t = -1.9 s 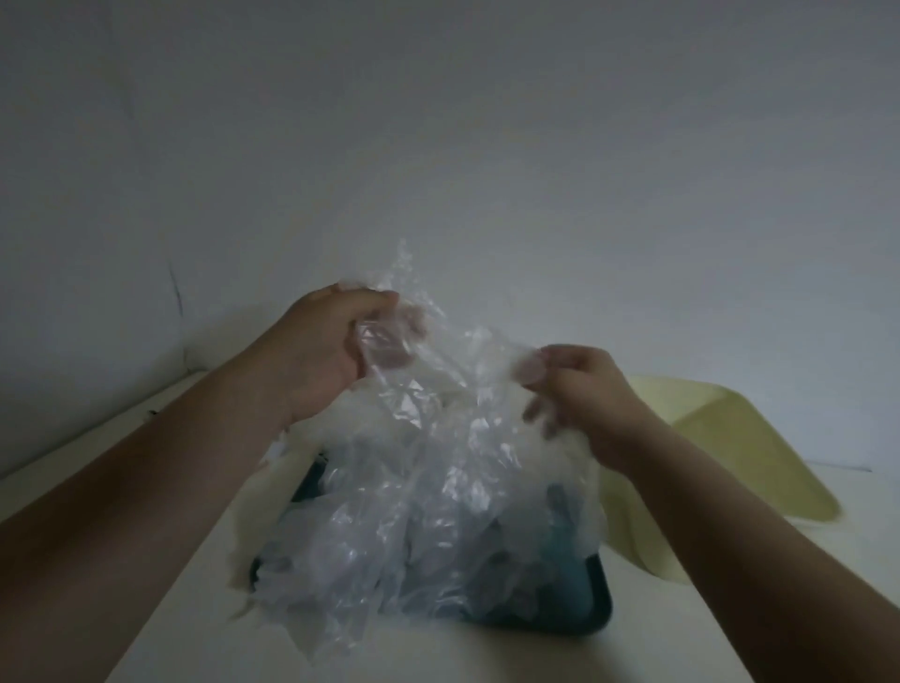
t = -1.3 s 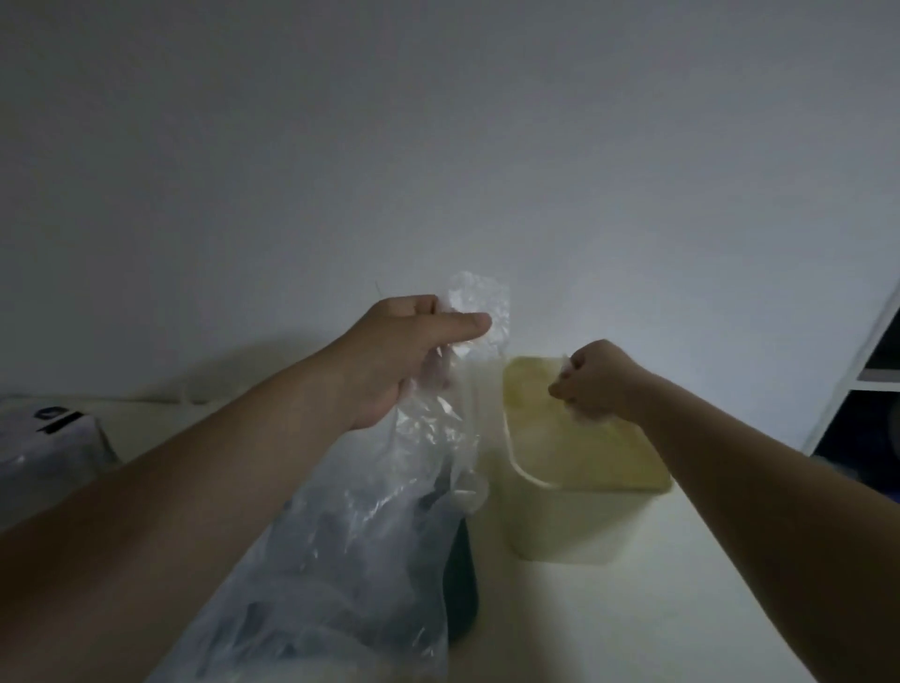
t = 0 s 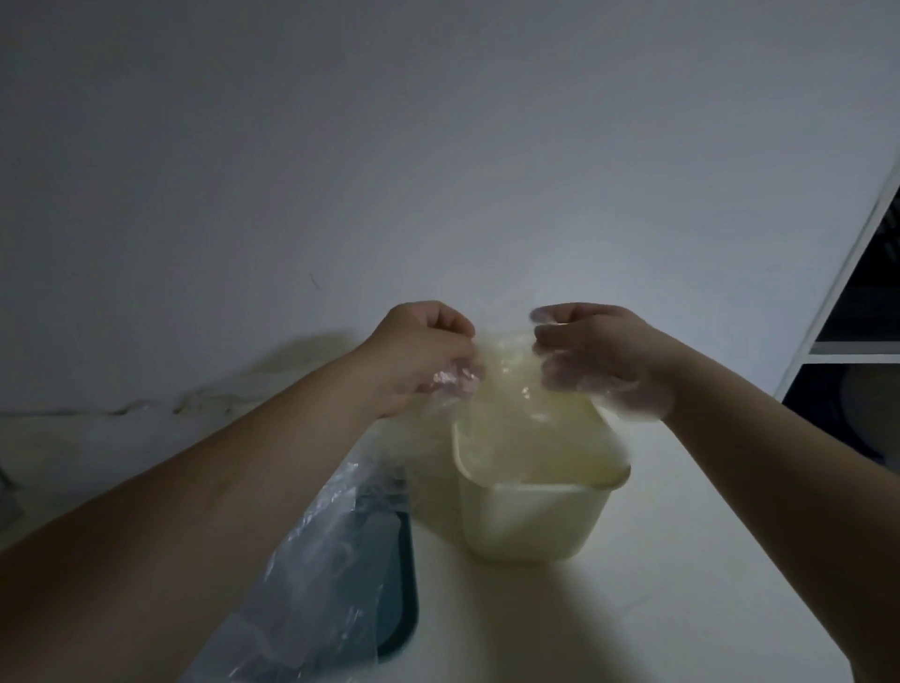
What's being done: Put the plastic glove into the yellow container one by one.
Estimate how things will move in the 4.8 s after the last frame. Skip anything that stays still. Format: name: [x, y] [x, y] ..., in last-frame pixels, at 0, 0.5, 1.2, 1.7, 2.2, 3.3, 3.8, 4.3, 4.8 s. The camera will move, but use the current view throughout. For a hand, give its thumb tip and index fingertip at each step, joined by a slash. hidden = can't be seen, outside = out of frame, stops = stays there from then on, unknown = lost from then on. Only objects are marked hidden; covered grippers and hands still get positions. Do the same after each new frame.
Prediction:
clear plastic glove: [520, 401] [532, 446] [504, 441] [504, 441] [504, 441] hidden hidden hidden hidden
clear plastic glove: hidden hidden [317, 667] [279, 648] [300, 591] [357, 441] [437, 396] [473, 422] [488, 439]
left hand: [472, 357]/[471, 342] [495, 383]/[498, 376] outside/[325, 651] [271, 540]/[271, 563] [317, 634]/[302, 587] [291, 393]/[286, 402] [382, 348]/[394, 372] [428, 342]/[446, 334] [470, 366]/[474, 349]
right hand: [533, 341]/[531, 345] [496, 442]/[488, 404] [319, 408]/[290, 412] [226, 486]/[228, 478] [313, 419]/[337, 456] [408, 336]/[403, 357] [518, 363]/[517, 380] [519, 368]/[525, 358] [570, 343]/[550, 315]

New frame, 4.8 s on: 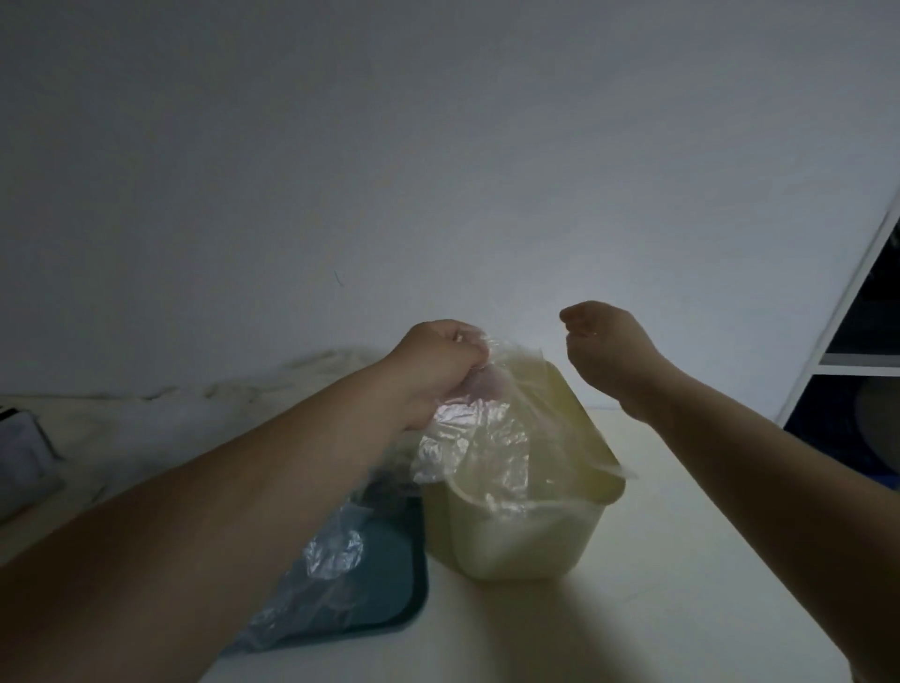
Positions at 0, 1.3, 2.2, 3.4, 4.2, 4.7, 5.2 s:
clear plastic glove: hidden hidden [157, 469] [65, 476] [186, 526] [187, 600] [251, 565]
left hand: [483, 360]/[488, 345] [264, 529]/[247, 489] [172, 427]/[146, 458] outside [115, 621]/[149, 533] [170, 556]/[197, 490] [211, 547]/[266, 410]
right hand: [580, 342]/[561, 316] [297, 462]/[294, 411] [109, 636]/[170, 550] [114, 563]/[142, 554] [249, 467]/[230, 451] [183, 510]/[156, 524] [219, 486]/[174, 487]

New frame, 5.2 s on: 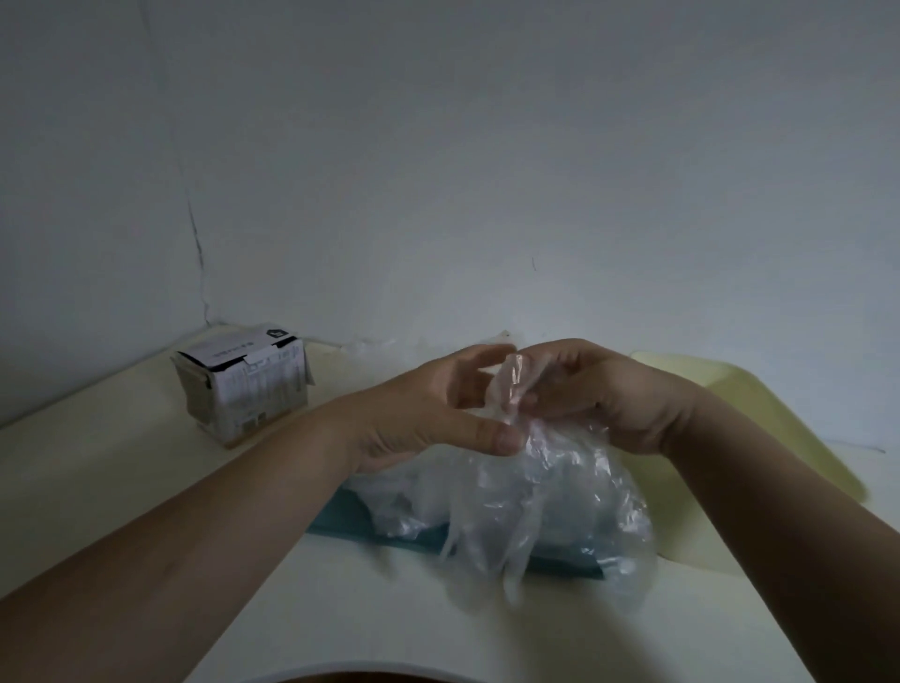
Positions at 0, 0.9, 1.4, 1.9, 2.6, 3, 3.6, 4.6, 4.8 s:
clear plastic glove: [541, 479] [530, 419] [721, 359] [698, 390] [764, 394] [761, 370] [764, 421] [738, 436] [738, 436]
left hand: [519, 457]/[531, 363] [442, 306]/[460, 341] [631, 334]/[622, 318] [681, 359]/[654, 360] [740, 336]/[717, 345] [668, 302]/[669, 298] [698, 374]/[695, 362] [617, 509]/[627, 465] [571, 467]/[576, 476]
right hand: [524, 411]/[491, 405] [573, 348]/[570, 365] [735, 337]/[734, 340] [683, 378]/[666, 362] [727, 358]/[713, 369] [764, 346]/[769, 363] [755, 362]/[731, 359] [708, 386]/[662, 364] [641, 394]/[579, 368]

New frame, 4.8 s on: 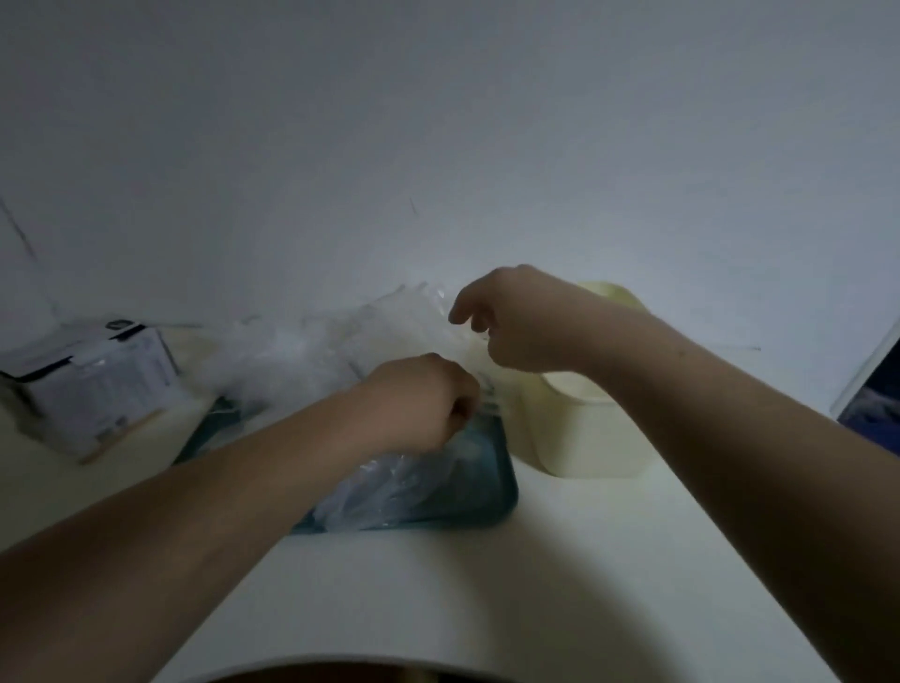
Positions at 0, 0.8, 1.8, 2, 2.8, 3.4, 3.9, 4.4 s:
clear plastic glove: [436, 458] [391, 343] [539, 592] [483, 535] [398, 477] [406, 406] [514, 303] [607, 319]
left hand: [457, 417]/[460, 426] [326, 271]/[340, 316] [404, 458]/[400, 476] [389, 378]/[403, 399] [370, 312]/[393, 338] [358, 261]/[365, 263] [513, 198]/[517, 224] [596, 244]/[591, 252]
right hand: [507, 332]/[447, 314] [458, 292]/[450, 325] [486, 472]/[498, 491] [475, 440]/[491, 456] [445, 374]/[446, 387] [482, 347]/[487, 367] [590, 266]/[599, 272] [618, 293]/[619, 284]

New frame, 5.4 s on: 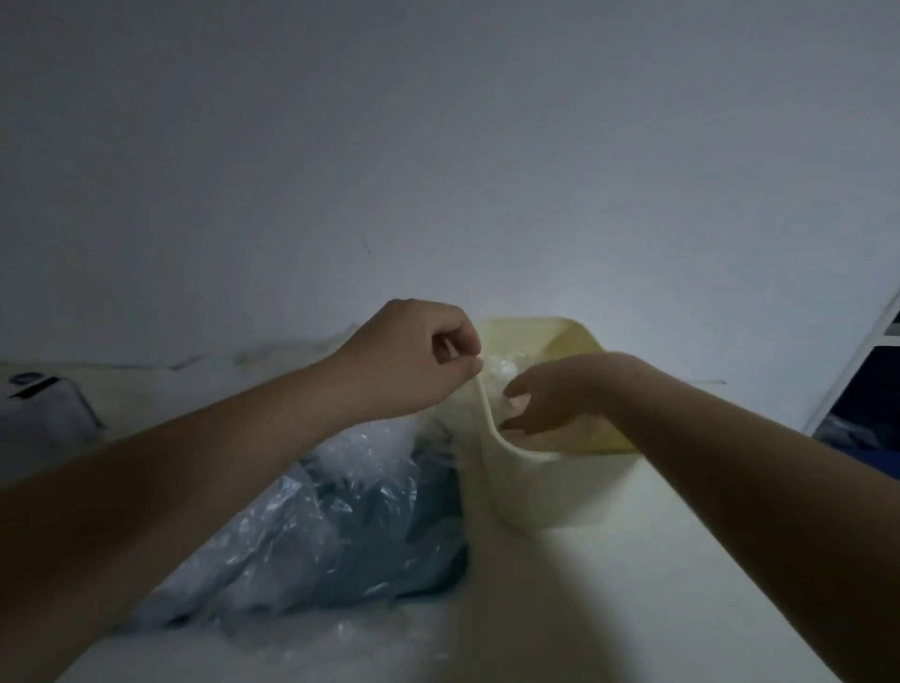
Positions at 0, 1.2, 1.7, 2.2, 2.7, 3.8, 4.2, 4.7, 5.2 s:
clear plastic glove: [527, 394] [498, 428] [498, 428] [498, 428] [498, 428] [498, 428] [498, 428] hidden hidden
clear plastic glove: hidden [264, 412] [300, 418] [209, 464] [240, 642] [216, 530] [274, 497] [319, 458] [401, 402]
left hand: [479, 358]/[482, 359] [225, 374]/[257, 374] [273, 403]/[283, 408] [141, 420]/[158, 418] [231, 447]/[237, 433] [181, 351]/[202, 370] [190, 481]/[154, 514] [75, 360]/[146, 399] [363, 317]/[381, 333]
right hand: [502, 431]/[508, 389] [323, 375]/[316, 430] [333, 376]/[327, 403] [391, 343]/[401, 340] [208, 550]/[240, 524] [266, 549]/[256, 538] [328, 390]/[316, 389] [346, 350]/[345, 374] [449, 319]/[450, 323]

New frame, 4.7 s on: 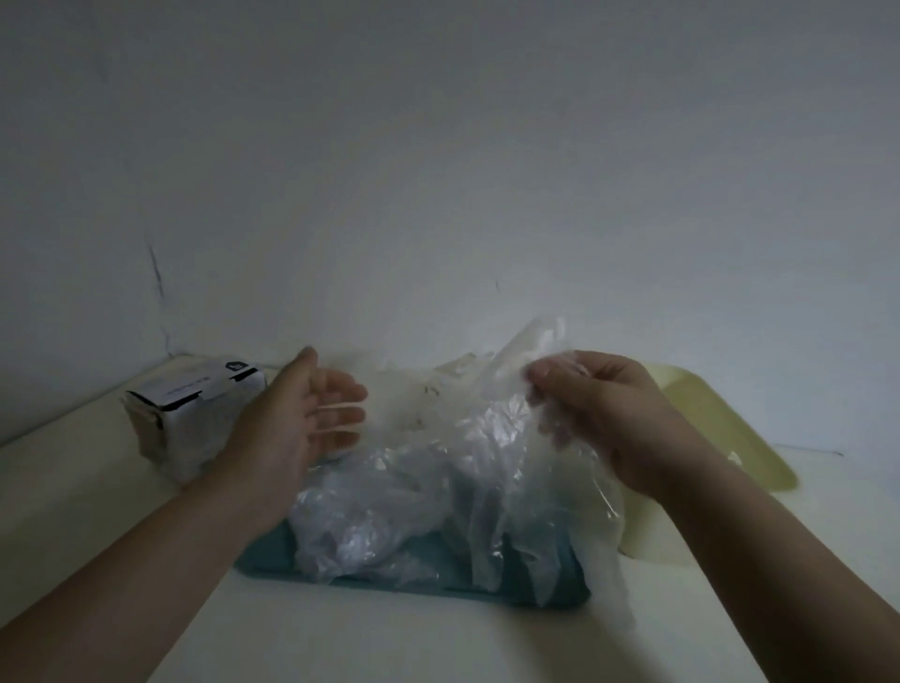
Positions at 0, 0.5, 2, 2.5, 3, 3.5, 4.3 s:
clear plastic glove: [520, 451] [571, 417] [676, 446] [637, 427] [648, 429] stops
clear plastic glove: hidden hidden hidden hidden [409, 502] [380, 468] [421, 449]
left hand: [325, 353]/[360, 390] [541, 345]/[550, 360] [655, 396]/[638, 371] [584, 355]/[584, 345] [432, 515]/[401, 474] [368, 442]/[372, 454] [385, 373]/[393, 361]
right hand: [537, 369]/[528, 389] [607, 355]/[603, 359] [719, 362]/[684, 339] [624, 462]/[624, 453] [475, 447]/[439, 457] [460, 444]/[431, 426] [479, 429]/[467, 431]

